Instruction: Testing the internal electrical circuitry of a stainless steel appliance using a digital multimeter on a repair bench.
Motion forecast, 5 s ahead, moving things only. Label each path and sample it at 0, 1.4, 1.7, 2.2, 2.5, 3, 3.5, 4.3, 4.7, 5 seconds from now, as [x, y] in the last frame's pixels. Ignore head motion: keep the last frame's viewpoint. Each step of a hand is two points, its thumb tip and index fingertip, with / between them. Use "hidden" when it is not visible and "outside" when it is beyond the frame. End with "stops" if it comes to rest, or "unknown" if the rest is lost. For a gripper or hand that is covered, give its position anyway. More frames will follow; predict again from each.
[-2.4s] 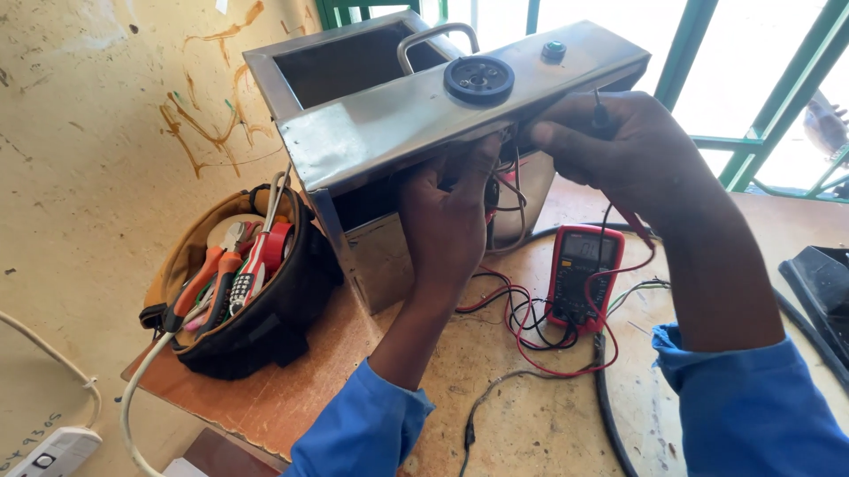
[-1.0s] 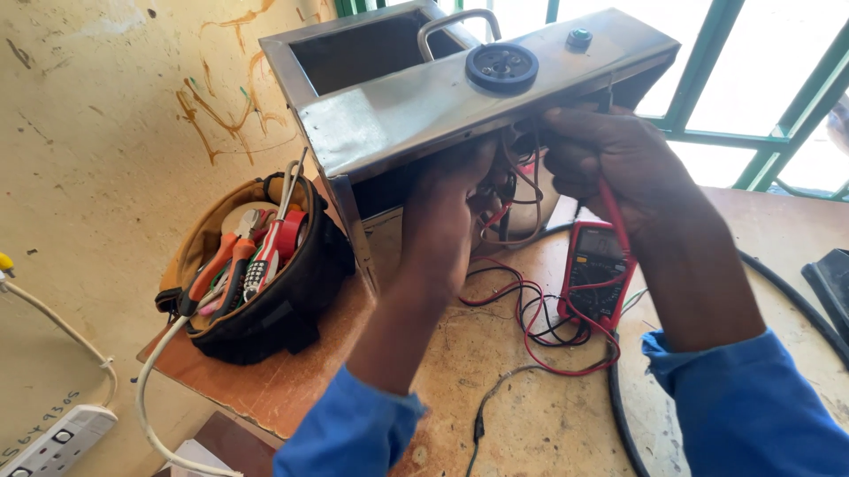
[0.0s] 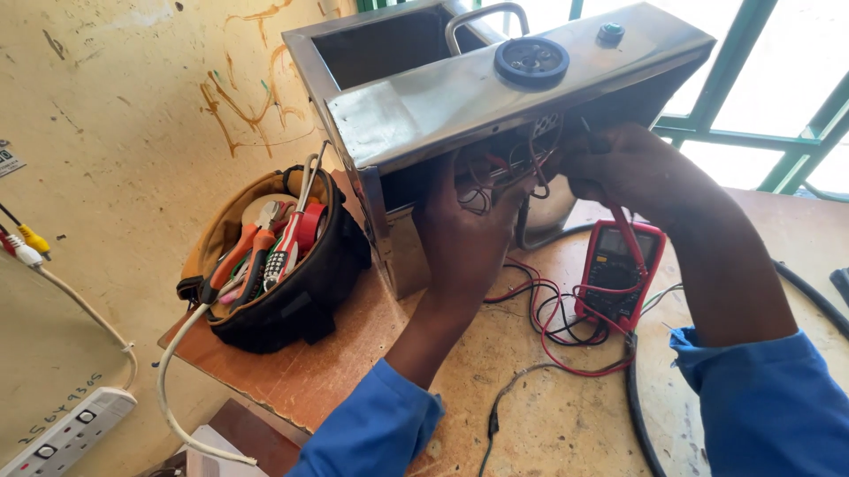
red and black test probes with leads: [621, 223] [596, 244] [618, 243] [617, 236] [653, 211] [817, 196] [749, 203] [563, 289] [512, 365] [491, 360]
brown appliance wires: [515, 170] [523, 175] [527, 178] [523, 177] [527, 179] [535, 184] [535, 184] [530, 199] [525, 207] [524, 205]
left hand: [533, 176]/[485, 145] [518, 157]/[483, 139] [506, 156]/[475, 138] [492, 156]/[469, 138] [508, 161]/[467, 133] [544, 277]/[545, 259] [566, 293]/[577, 291] [519, 248]/[531, 231] [516, 252]/[526, 241] [512, 246]/[530, 243]
right hand: [561, 168]/[556, 181] [503, 195]/[526, 218] [513, 197]/[543, 222] [529, 181]/[540, 203] [573, 154]/[582, 188] [721, 80]/[684, 126] [636, 121]/[675, 160] [527, 245]/[541, 267] [510, 301]/[514, 310] [509, 300]/[513, 298]

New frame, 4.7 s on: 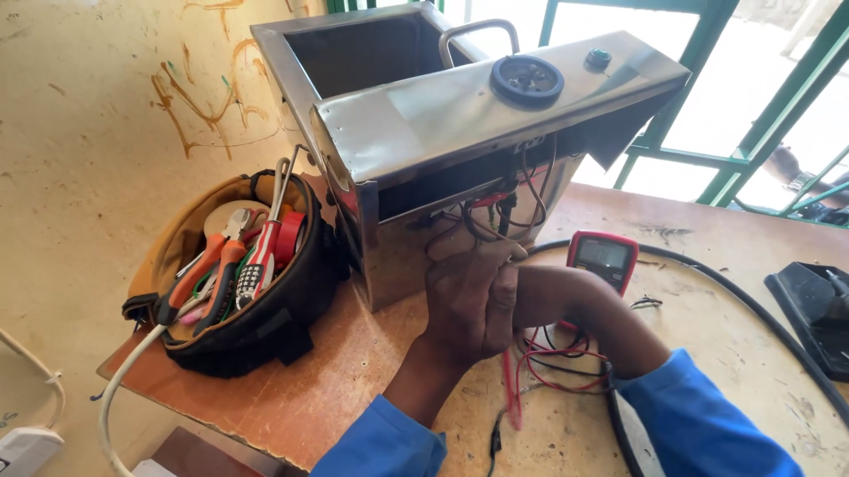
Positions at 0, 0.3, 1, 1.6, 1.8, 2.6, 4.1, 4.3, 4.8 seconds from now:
red digital multimeter: [600, 269] [600, 269] [600, 269] [600, 269] [600, 269] [580, 261] stops
red and black test probes with leads: [511, 378] [494, 373] [432, 358] stops
thick black power cable with stripped wires: [617, 417] [610, 408] [625, 451] [629, 447] [594, 419] [463, 397] [517, 373] [523, 369] [528, 373]
left hand: [515, 264]/[523, 253] [513, 259]/[529, 255] [681, 363]/[683, 351] [651, 345]/[666, 342] [597, 307]/[613, 294] [490, 273]/[504, 259] [513, 263]/[506, 253] [533, 292]/[537, 292] [531, 281]/[538, 291]
right hand: [494, 311]/[497, 319] [498, 310]/[500, 308] [745, 358]/[740, 386] [836, 365]/[840, 360] [766, 339]/[763, 328] [583, 250]/[583, 244] [592, 235]/[578, 236] [613, 236]/[592, 232] [657, 262]/[640, 287]

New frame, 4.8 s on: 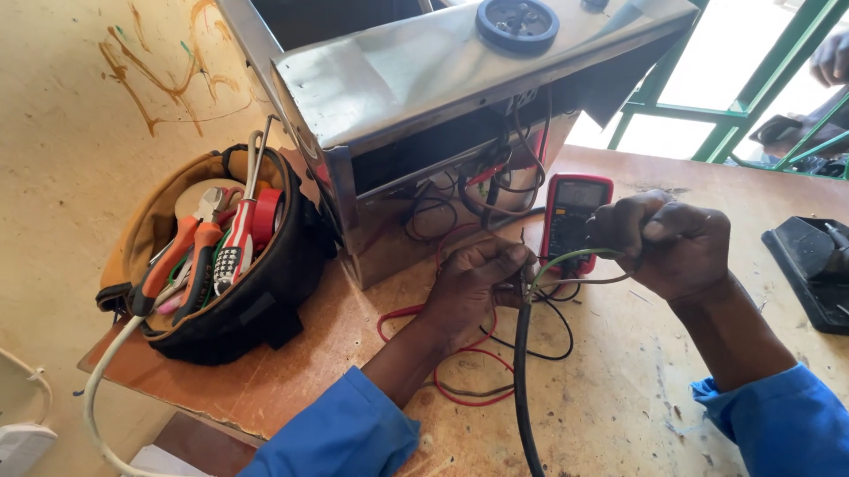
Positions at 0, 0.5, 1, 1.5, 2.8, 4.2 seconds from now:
thick black power cable with stripped wires: [521, 344] [517, 346] [510, 347] [506, 347] [502, 363] [499, 370]
left hand: [522, 251]/[530, 261] [517, 246]/[518, 255] [506, 236]/[510, 252] [511, 241]/[513, 244] [534, 267]/[555, 267] [529, 260]/[538, 252]
right hand: [654, 226]/[636, 252] [650, 226]/[632, 251] [625, 211]/[599, 220] [592, 211]/[578, 222] [556, 208]/[554, 238] [532, 229]/[537, 241]

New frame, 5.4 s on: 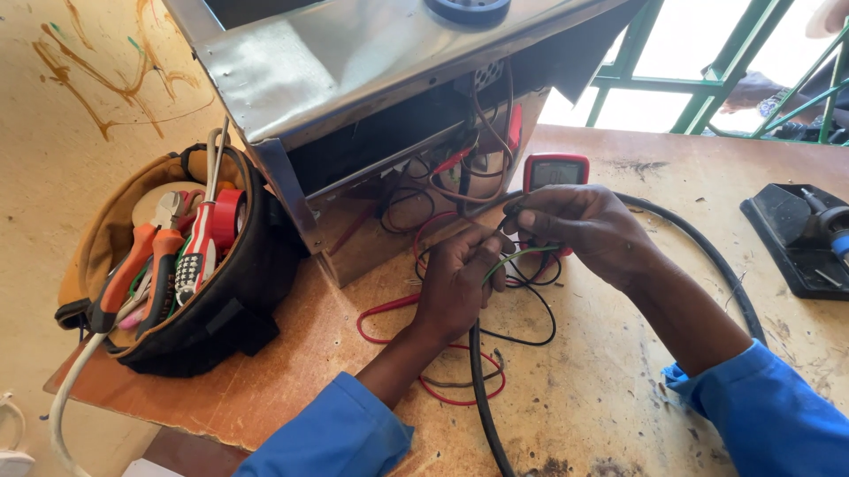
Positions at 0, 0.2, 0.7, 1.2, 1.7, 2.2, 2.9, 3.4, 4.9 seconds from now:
thick black power cable with stripped wires: [475, 354] [476, 355] [477, 361] [477, 356] [481, 348] [473, 356] [476, 361] [478, 356] [457, 359]
left hand: [493, 241]/[514, 247] [498, 242]/[515, 245] [506, 238]/[508, 227] [502, 228]/[510, 229] [513, 225]/[525, 238] [504, 237]/[505, 245] [530, 258]/[542, 263] [528, 243]/[536, 248] [515, 255]/[524, 251]
right hand: [518, 218]/[507, 217] [513, 215]/[507, 218] [515, 216]/[512, 232] [513, 211]/[509, 209] [526, 210]/[521, 207] [515, 221]/[518, 224] [550, 228]/[544, 230] [558, 239]/[539, 253] [521, 232]/[522, 244]

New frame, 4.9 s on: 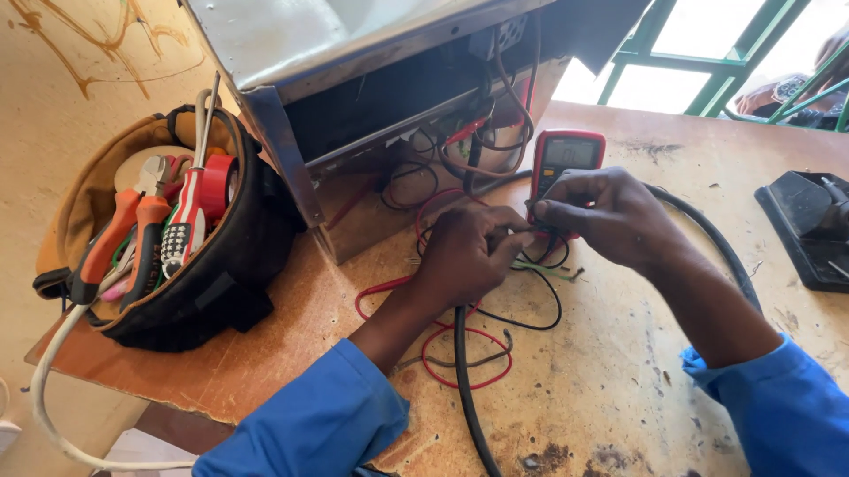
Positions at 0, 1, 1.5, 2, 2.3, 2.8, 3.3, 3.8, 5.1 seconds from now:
thick black power cable with stripped wires: [460, 342] [464, 333] [469, 343] [466, 336] [476, 338] [465, 338] [476, 336] [477, 339] [484, 334]
left hand: [526, 236]/[535, 231] [509, 191]/[516, 200] [528, 210]/[530, 210] [540, 227]/[537, 227] [541, 212]/[546, 216] [493, 200]/[503, 212] [507, 209]/[522, 190] [523, 232]/[519, 209] [524, 213]/[533, 216]
right hand: [534, 212]/[533, 224] [526, 199]/[515, 166] [541, 191]/[533, 201] [556, 211]/[546, 214] [552, 216]/[532, 224] [537, 211]/[537, 245] [527, 213]/[516, 202] [540, 212]/[538, 226] [549, 194]/[545, 209]

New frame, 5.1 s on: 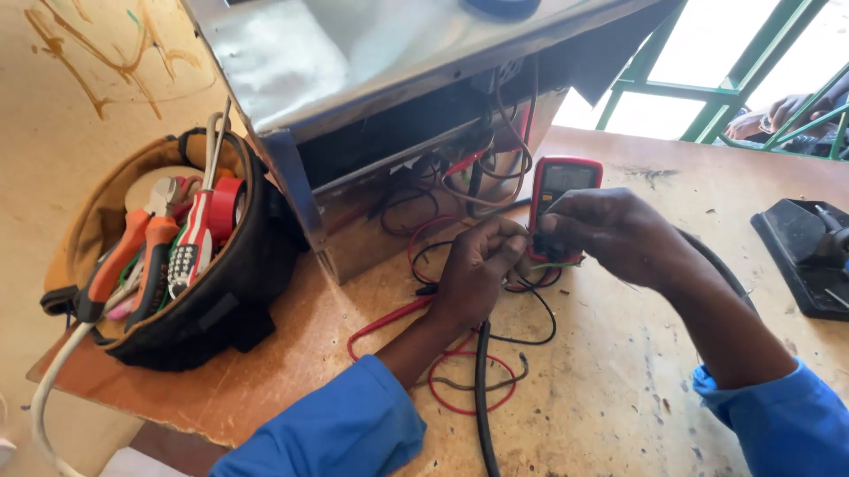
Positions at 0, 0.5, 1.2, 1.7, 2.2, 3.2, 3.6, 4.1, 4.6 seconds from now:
thick black power cable with stripped wires: [482, 358] [486, 354] [481, 350] [485, 344] [487, 346] [498, 347] [496, 345] stops
left hand: [521, 238]/[530, 241] [526, 243]/[540, 247] [498, 227]/[509, 237] [513, 247]/[511, 236] [514, 255]/[502, 241] [525, 252]/[520, 242] [519, 262]/[510, 248] [518, 250]/[512, 242] [510, 248]/[501, 247]
right hand: [545, 220]/[542, 235] [554, 174]/[555, 224] [567, 234]/[580, 239] [574, 218]/[614, 230] [582, 248]/[613, 263] [534, 219]/[537, 236] [534, 218]/[531, 247] [535, 218]/[534, 249] [531, 228]/[526, 245]

